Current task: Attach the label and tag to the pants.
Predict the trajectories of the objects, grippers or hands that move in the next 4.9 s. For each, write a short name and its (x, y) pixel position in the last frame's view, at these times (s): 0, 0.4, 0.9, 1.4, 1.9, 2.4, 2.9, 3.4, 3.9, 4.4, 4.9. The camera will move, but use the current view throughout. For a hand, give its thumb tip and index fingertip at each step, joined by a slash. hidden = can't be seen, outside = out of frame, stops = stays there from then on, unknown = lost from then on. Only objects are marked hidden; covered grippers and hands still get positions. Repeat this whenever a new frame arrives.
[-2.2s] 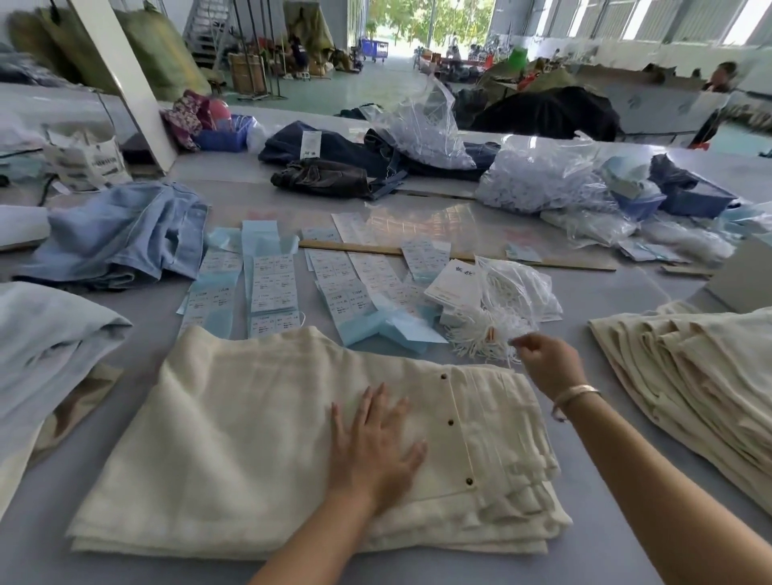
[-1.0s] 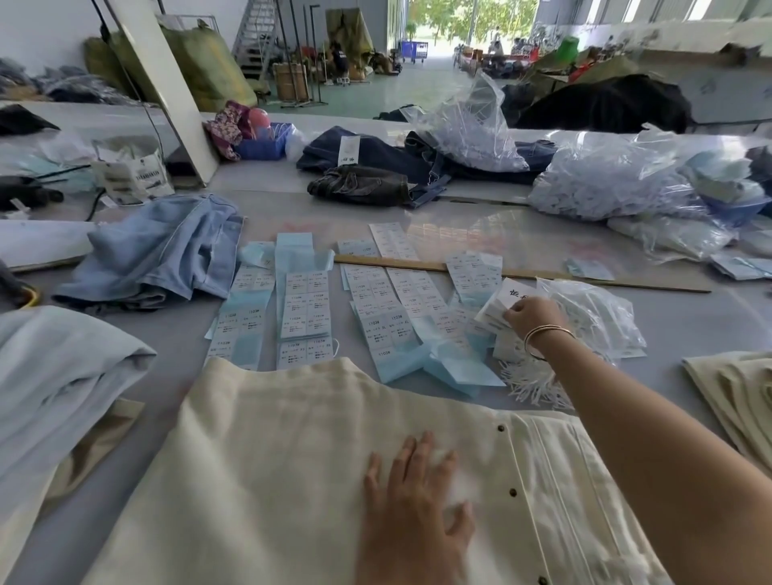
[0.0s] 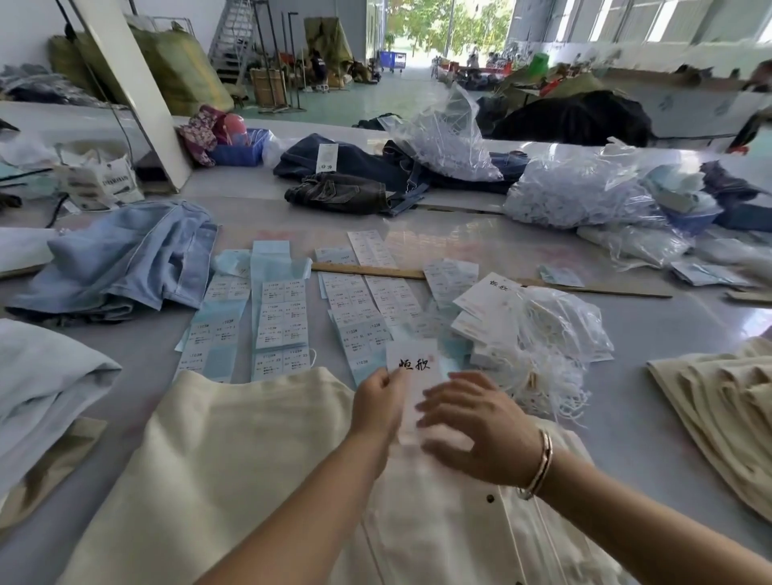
white hang tag: (413, 384) (422, 403) (426, 409) (421, 407) (422, 405) (413, 407) (428, 409) (412, 421) (413, 421) (415, 419) (399, 379)
blue strip of sticker labels: (405, 314) (409, 322) (405, 316) (399, 309) (399, 292) (401, 325) stops
small white sticker label: hidden hidden hidden hidden hidden hidden hidden (410, 351) (411, 350) (418, 349) (477, 344)
left hand: (401, 370)/(407, 388) (418, 383)/(417, 365) (420, 398)/(418, 393) (420, 397)/(415, 394) (418, 391)/(412, 398) (408, 391)/(409, 383) (420, 405)/(416, 404) (407, 391)/(402, 383) (409, 391)/(405, 363) (409, 392)/(404, 369) (375, 362)/(387, 367)
right hand: (421, 424)/(422, 416) (427, 335)/(427, 340) (415, 340)/(408, 314) (400, 328)/(394, 299) (413, 232)/(418, 243) (400, 374)/(390, 366) (419, 357)/(407, 345) (402, 361)/(401, 355) (405, 358)/(408, 357) (409, 351)/(412, 353) (491, 349)/(486, 351)

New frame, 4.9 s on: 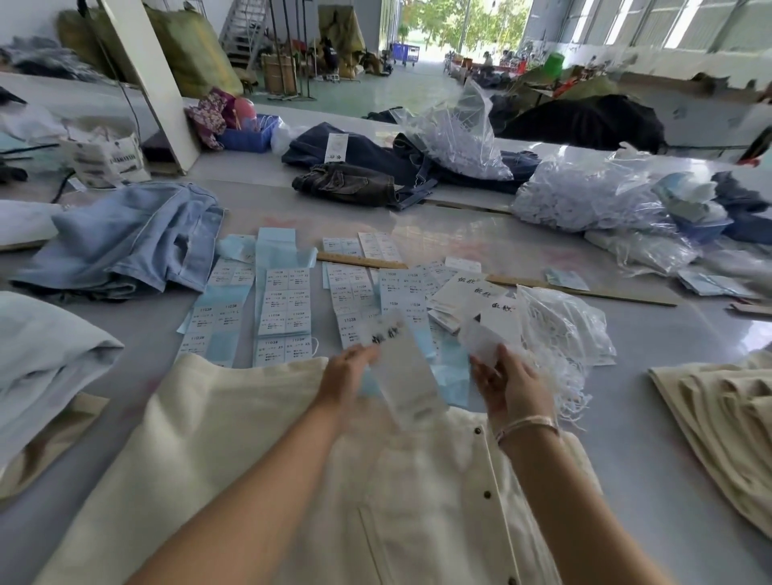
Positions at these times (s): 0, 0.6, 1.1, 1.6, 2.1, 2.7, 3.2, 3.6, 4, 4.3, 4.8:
white hang tag: (402, 372) (361, 457) (360, 466) (399, 462) (422, 479) (422, 480) (483, 466) (536, 436) (537, 432) (438, 477) (417, 542)
small white sticker label: (481, 341) (367, 451) hidden hidden hidden hidden hidden hidden hidden (438, 471) (418, 542)
white tag string: hidden hidden hidden hidden hidden (551, 336) (538, 336) (562, 332) (548, 322) (467, 388) hidden
left hand: (378, 354)/(389, 359) (340, 429)/(359, 430) (376, 448)/(371, 433) (405, 431)/(396, 422) (420, 448)/(404, 407) (419, 446)/(404, 407) (500, 433)/(482, 430) (539, 400)/(541, 370) (557, 385)/(549, 393) (437, 405)/(468, 409) (421, 475)/(444, 480)
right hand: (495, 347)/(490, 349) (379, 481)/(371, 460) (361, 503)/(354, 481) (518, 410)/(509, 402) (543, 349)/(552, 366) (555, 330)/(554, 334) (543, 324)/(539, 328) (569, 315)/(569, 318) (551, 304)/(550, 309) (463, 385)/(473, 392) (419, 472)/(416, 486)

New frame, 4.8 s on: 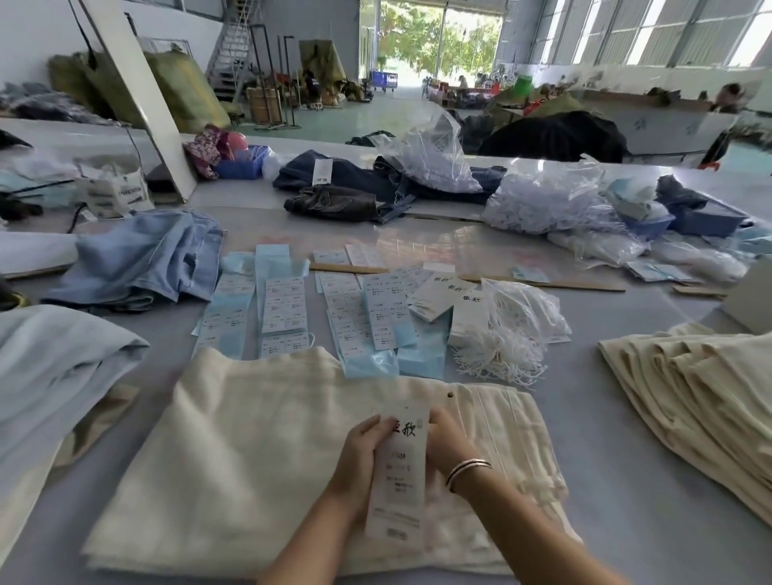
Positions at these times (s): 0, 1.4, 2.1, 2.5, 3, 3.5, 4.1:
white hang tag: (399, 473) (406, 475) (413, 481) (417, 478) (417, 468) (596, 409) (641, 520)
small white sticker label: (401, 473) (407, 471) (414, 479) (416, 475) (417, 467) (591, 411) hidden
white tag string: hidden hidden hidden (422, 405) (442, 391) (651, 392) (536, 469)
left hand: (400, 420)/(419, 423) (407, 417)/(411, 411) (408, 420)/(412, 413) (405, 415)/(401, 415) (446, 376)/(442, 374) (518, 454)/(514, 439) (528, 462)/(525, 461)
right hand: (401, 425)/(397, 430) (412, 420)/(421, 409) (423, 421)/(431, 406) (433, 410)/(434, 393) (442, 396)/(434, 389) (656, 357)/(655, 349) (543, 485)/(539, 477)

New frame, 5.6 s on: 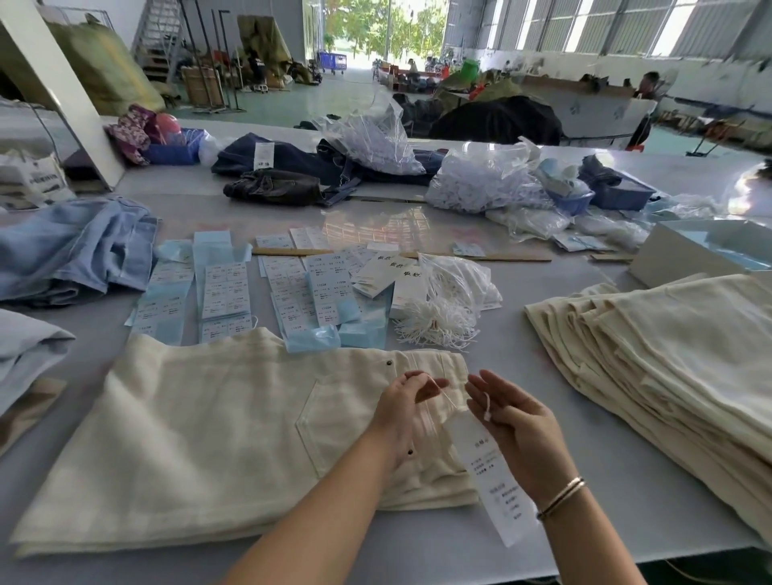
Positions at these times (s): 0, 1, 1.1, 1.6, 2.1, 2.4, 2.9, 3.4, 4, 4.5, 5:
white hang tag: (490, 475) (487, 491) (488, 497) (488, 503) stops
white tag string: (451, 396) (437, 405) (440, 406) (441, 407) (442, 409) stops
left hand: (425, 377)/(435, 379) (431, 403)/(428, 392) (429, 405)/(423, 395) (442, 412)/(431, 401) stops
right hand: (487, 417)/(478, 381) (441, 382)/(438, 371) (443, 392)/(438, 386) (442, 402)/(435, 391) (441, 408)/(435, 400) stops

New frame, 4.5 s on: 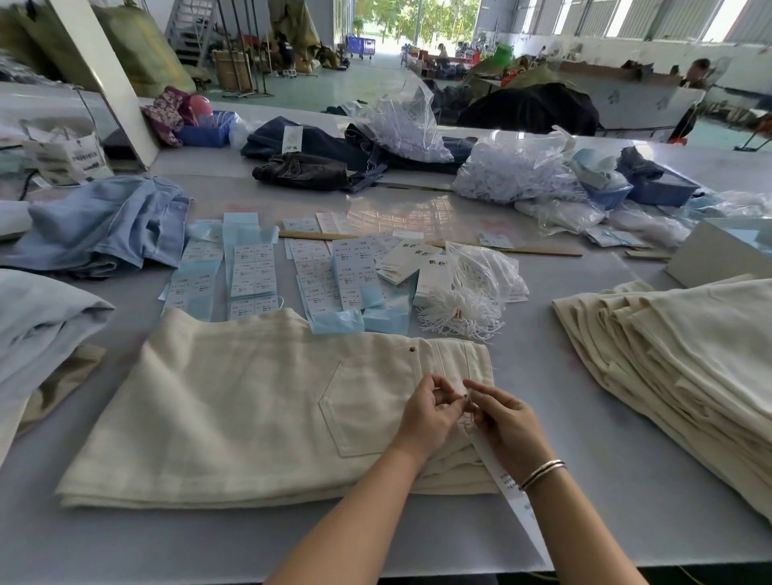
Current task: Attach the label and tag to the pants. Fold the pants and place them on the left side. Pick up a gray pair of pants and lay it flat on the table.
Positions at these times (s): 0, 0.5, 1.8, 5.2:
gray pants: (41, 327) (41, 327) (41, 327) outside
right hand: (468, 396)/(461, 384) (468, 397)/(460, 387) (467, 403)/(458, 396) outside/(100, 267)

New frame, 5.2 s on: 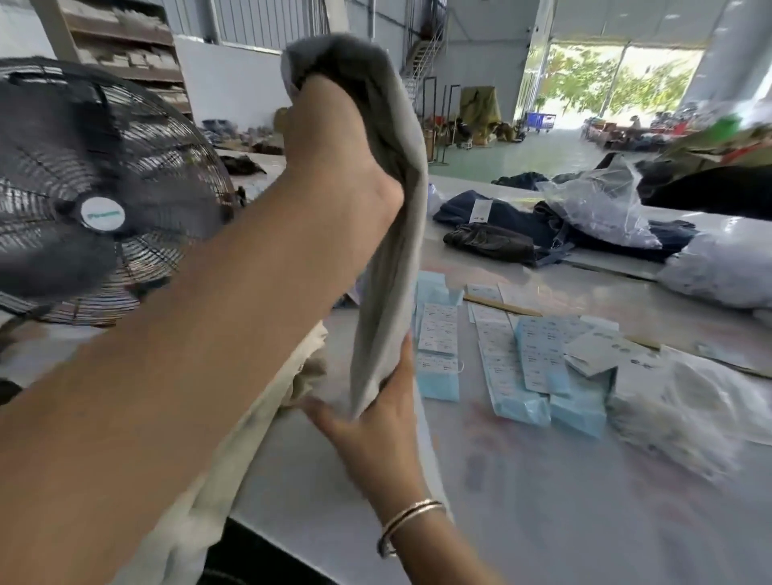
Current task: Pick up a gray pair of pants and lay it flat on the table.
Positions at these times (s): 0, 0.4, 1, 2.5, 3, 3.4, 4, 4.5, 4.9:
gray pants: (392, 229) (511, 276) (502, 508) (500, 528) (500, 526) (498, 521) (501, 524) (503, 530) (497, 520)
right hand: (306, 396)/(403, 322) (625, 334)/(638, 336) (637, 487)/(639, 461) (605, 474)/(614, 493) (561, 488)/(588, 508) (598, 505)/(608, 528) (606, 528)/(587, 518) (680, 554)/(671, 538) (732, 509)/(714, 489)

